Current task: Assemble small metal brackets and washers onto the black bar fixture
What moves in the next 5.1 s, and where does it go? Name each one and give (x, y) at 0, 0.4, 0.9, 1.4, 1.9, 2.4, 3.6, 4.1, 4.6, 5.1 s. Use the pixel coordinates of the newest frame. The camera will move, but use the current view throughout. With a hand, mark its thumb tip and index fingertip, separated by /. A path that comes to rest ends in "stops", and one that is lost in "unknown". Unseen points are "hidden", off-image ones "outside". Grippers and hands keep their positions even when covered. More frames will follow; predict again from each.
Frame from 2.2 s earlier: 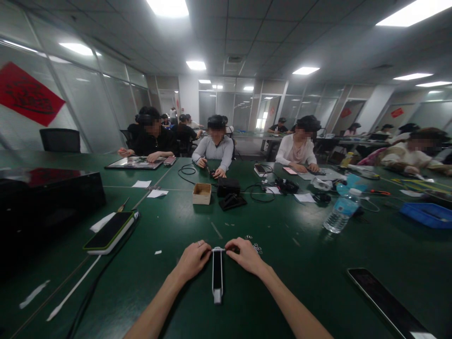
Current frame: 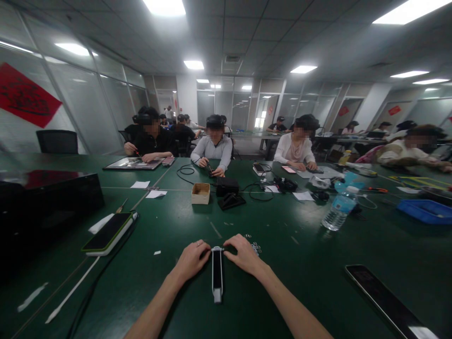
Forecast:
small metal washer: hidden hidden hidden hidden hidden (259, 245) (224, 248) (223, 249) (223, 248) hidden
right hand: (225, 252)/(223, 247) (259, 235)/(256, 236) (259, 245)/(253, 244) (259, 240)/(257, 243) (263, 240)/(260, 240) (260, 243)/(259, 246) (226, 251)/(223, 250) (225, 251)/(223, 249) (226, 253)/(223, 248) (227, 250)/(225, 245)

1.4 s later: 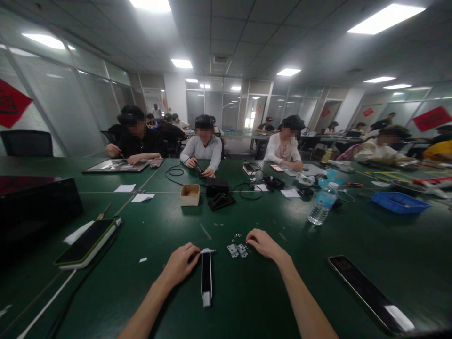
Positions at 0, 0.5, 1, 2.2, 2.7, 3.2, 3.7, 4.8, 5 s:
small metal washer: hidden hidden (249, 245) (213, 251) (213, 251) (212, 251) hidden hidden hidden
small metal washer: hidden hidden hidden hidden hidden hidden hidden (249, 247) (225, 244)
right hand: (248, 240)/(247, 243) (252, 239)/(250, 239) (249, 243)/(248, 245) (215, 253)/(212, 252) (214, 254)/(212, 252) (215, 255)/(212, 250) (217, 253)/(214, 248) (249, 246)/(248, 249) (227, 244)/(225, 244)

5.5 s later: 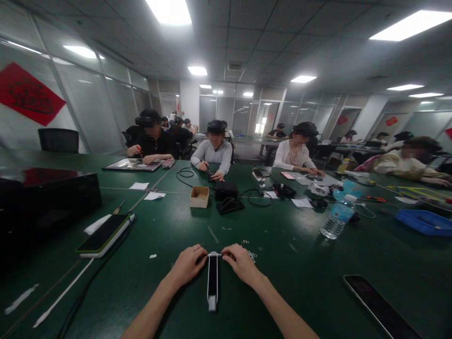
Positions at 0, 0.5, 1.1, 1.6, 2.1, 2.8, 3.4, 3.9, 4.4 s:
small metal washer: hidden hidden hidden hidden hidden (255, 255) (228, 253) (215, 256) (212, 258)
right hand: (225, 255)/(221, 255) (222, 256)/(219, 255) (230, 248)/(227, 244) (257, 252)/(253, 253) (257, 250)/(254, 253) (258, 255)/(255, 256) (232, 254)/(229, 254) (218, 259)/(216, 259) (216, 259)/(214, 260)

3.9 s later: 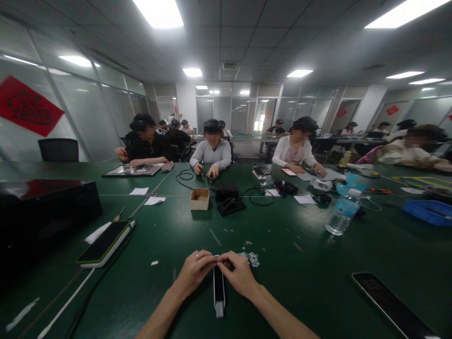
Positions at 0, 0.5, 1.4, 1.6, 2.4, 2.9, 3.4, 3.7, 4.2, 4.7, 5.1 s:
left hand: (213, 263)/(217, 261) (212, 266)/(214, 265) (205, 262)/(207, 262) (205, 262)/(207, 262) (208, 260)/(211, 259) (207, 261)/(209, 262) stops
right hand: (220, 264)/(218, 263) (217, 263)/(215, 265) (229, 261)/(223, 261) (229, 261)/(223, 260) (252, 240)/(248, 239) (252, 243)/(249, 243) (255, 243)/(255, 245) stops

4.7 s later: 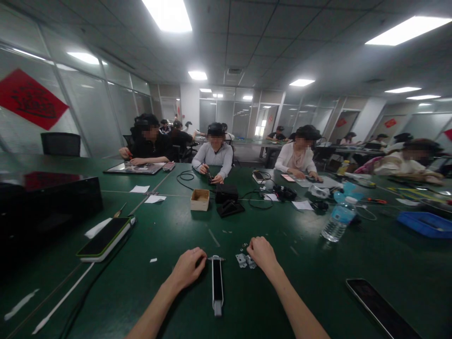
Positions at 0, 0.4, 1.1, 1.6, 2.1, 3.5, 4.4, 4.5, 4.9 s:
small metal washer: hidden hidden hidden (251, 253) (223, 266) (206, 257) stops
left hand: (204, 260)/(206, 263) (204, 259)/(207, 262) (206, 260)/(209, 261) (205, 258)/(209, 255) (217, 269)/(219, 266) (203, 257)/(204, 261) (204, 257)/(206, 261) stops
right hand: (252, 247)/(251, 249) (253, 248)/(251, 251) (253, 249)/(253, 252) (256, 251)/(252, 253) (229, 270)/(225, 272) (227, 267)/(224, 264) (228, 260)/(222, 261) stops

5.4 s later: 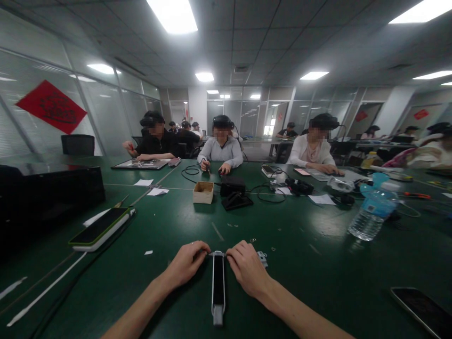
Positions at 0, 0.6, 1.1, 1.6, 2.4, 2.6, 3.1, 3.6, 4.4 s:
left hand: (205, 253)/(209, 255) (208, 256)/(213, 255) (208, 256)/(209, 257) (209, 255)/(208, 258) (210, 257)/(211, 258) (211, 257)/(210, 259) (211, 261)/(209, 260) (211, 262)/(209, 259) (208, 252)/(211, 251)
right hand: (230, 255)/(224, 256) (228, 256)/(224, 255) (260, 235)/(253, 233) (258, 239)/(256, 239) (261, 239)/(262, 242) (262, 239)/(262, 242) (261, 242)/(262, 245) (261, 243)/(262, 246) (246, 248)/(245, 252)

